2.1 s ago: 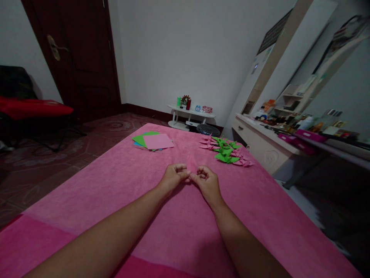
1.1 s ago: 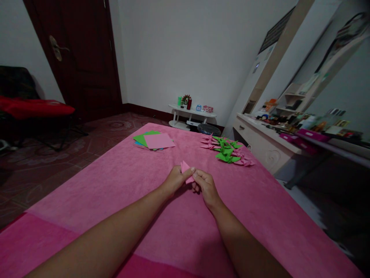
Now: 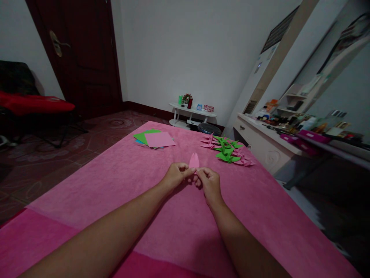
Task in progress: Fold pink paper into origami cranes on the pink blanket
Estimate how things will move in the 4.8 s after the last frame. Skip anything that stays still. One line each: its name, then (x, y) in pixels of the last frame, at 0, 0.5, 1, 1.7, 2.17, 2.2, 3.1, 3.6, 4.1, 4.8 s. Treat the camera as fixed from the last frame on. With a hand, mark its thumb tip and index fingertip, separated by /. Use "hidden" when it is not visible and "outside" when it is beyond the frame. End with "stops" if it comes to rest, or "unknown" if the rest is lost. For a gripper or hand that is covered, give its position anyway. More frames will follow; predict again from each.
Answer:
pink paper origami crane: (194, 162) (195, 165) (196, 166) (192, 169) (189, 169) (189, 169) (191, 172) (193, 175) (193, 173) (195, 172)
left hand: (197, 166)/(193, 175) (198, 172)/(193, 178) (198, 172)/(197, 177) (194, 168)/(190, 174) (190, 165)/(183, 171) (190, 165)/(183, 171) (193, 173)/(192, 171) (195, 175)/(195, 172) (196, 174)/(196, 168) (196, 175)/(194, 167)
right hand: (198, 168)/(196, 177) (199, 172)/(200, 162) (201, 170)/(201, 169) (196, 172)/(194, 171) (195, 176)/(189, 176) (195, 176)/(189, 176) (197, 175)/(193, 171) (198, 171)/(198, 168) (194, 174)/(196, 172) (198, 172)/(200, 173)

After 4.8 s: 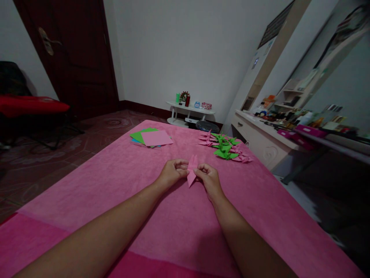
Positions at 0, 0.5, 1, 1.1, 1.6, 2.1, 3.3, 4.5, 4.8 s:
left hand: (193, 173)/(191, 165) (191, 171)/(190, 164) (191, 170)/(190, 163) (191, 170)/(189, 163) (193, 172)/(191, 165) (193, 172)/(190, 166) (192, 175)/(191, 165) (193, 173)/(189, 176) (192, 169)/(187, 176)

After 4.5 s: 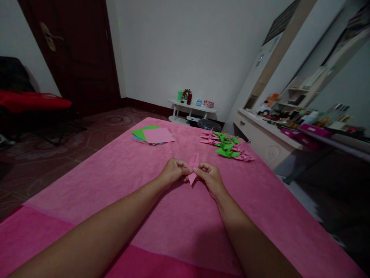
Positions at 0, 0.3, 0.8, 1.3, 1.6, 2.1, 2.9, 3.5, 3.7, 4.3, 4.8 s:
left hand: (195, 170)/(191, 174) (194, 167)/(189, 174) (195, 164)/(192, 171) (196, 165)/(194, 173) (197, 167)/(194, 168) (196, 168)/(193, 157) (195, 170)/(193, 167) (192, 170)/(191, 167) (191, 169)/(192, 168) (193, 169)/(192, 166) (193, 168)/(192, 163)
right hand: (194, 169)/(197, 171) (194, 168)/(196, 172) (193, 166)/(191, 162) (195, 165)/(196, 167) (196, 165)/(198, 164) (196, 168)/(198, 160) (196, 170)/(195, 167) (197, 172)/(194, 169) (197, 172)/(193, 170) (196, 170)/(196, 163) (196, 168)/(198, 165)

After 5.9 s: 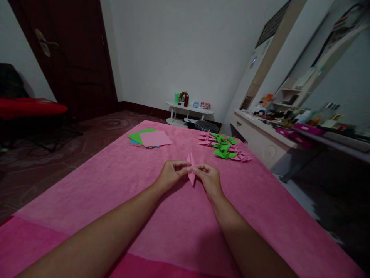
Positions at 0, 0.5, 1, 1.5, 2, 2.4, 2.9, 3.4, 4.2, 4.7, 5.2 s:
pink paper origami crane: (191, 170) (189, 171) (189, 173) (190, 165) (189, 175) (186, 178) (184, 183) (189, 173) (190, 172) (191, 172) (191, 179)
left hand: (193, 169)/(193, 167) (192, 170)/(190, 167) (190, 171)/(188, 170) (187, 161)/(185, 172) (191, 165)/(190, 165) (190, 163)/(188, 161) (191, 165)/(190, 164) (193, 168)/(191, 168) (193, 166)/(192, 169) (192, 167)/(193, 168) (196, 173)/(193, 175)
right hand: (194, 168)/(194, 169) (192, 169)/(193, 170) (192, 171)/(191, 170) (192, 168)/(193, 172) (191, 169)/(194, 176) (189, 173)/(193, 180) (187, 173)/(192, 184) (193, 168)/(198, 178) (196, 165)/(197, 170) (197, 165)/(198, 169) (198, 165)/(199, 174)

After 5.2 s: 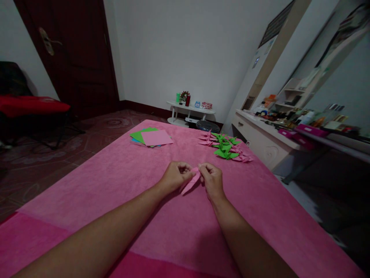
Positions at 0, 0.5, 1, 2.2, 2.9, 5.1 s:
pink paper origami crane: (193, 178) (195, 187) (189, 176) (190, 170) (198, 165) (190, 171)
left hand: (198, 172)/(194, 175) (200, 182)/(192, 188) (192, 169)/(186, 175) (194, 165)/(190, 170) (189, 159)/(190, 160) (181, 168)/(177, 172)
right hand: (200, 165)/(200, 174) (200, 166)/(205, 177) (193, 167)/(194, 178) (195, 164)/(195, 173) (201, 165)/(203, 164) unknown

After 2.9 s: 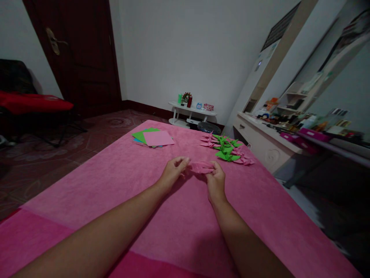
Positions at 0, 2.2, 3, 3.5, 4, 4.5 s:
pink paper origami crane: (199, 167) (192, 172) (191, 173) (195, 170) (200, 169) (194, 165)
left hand: (191, 160)/(192, 162) (182, 169)/(178, 174) (184, 172)/(179, 171) (189, 168)/(185, 171) (196, 170)/(196, 174) (190, 166)/(189, 170)

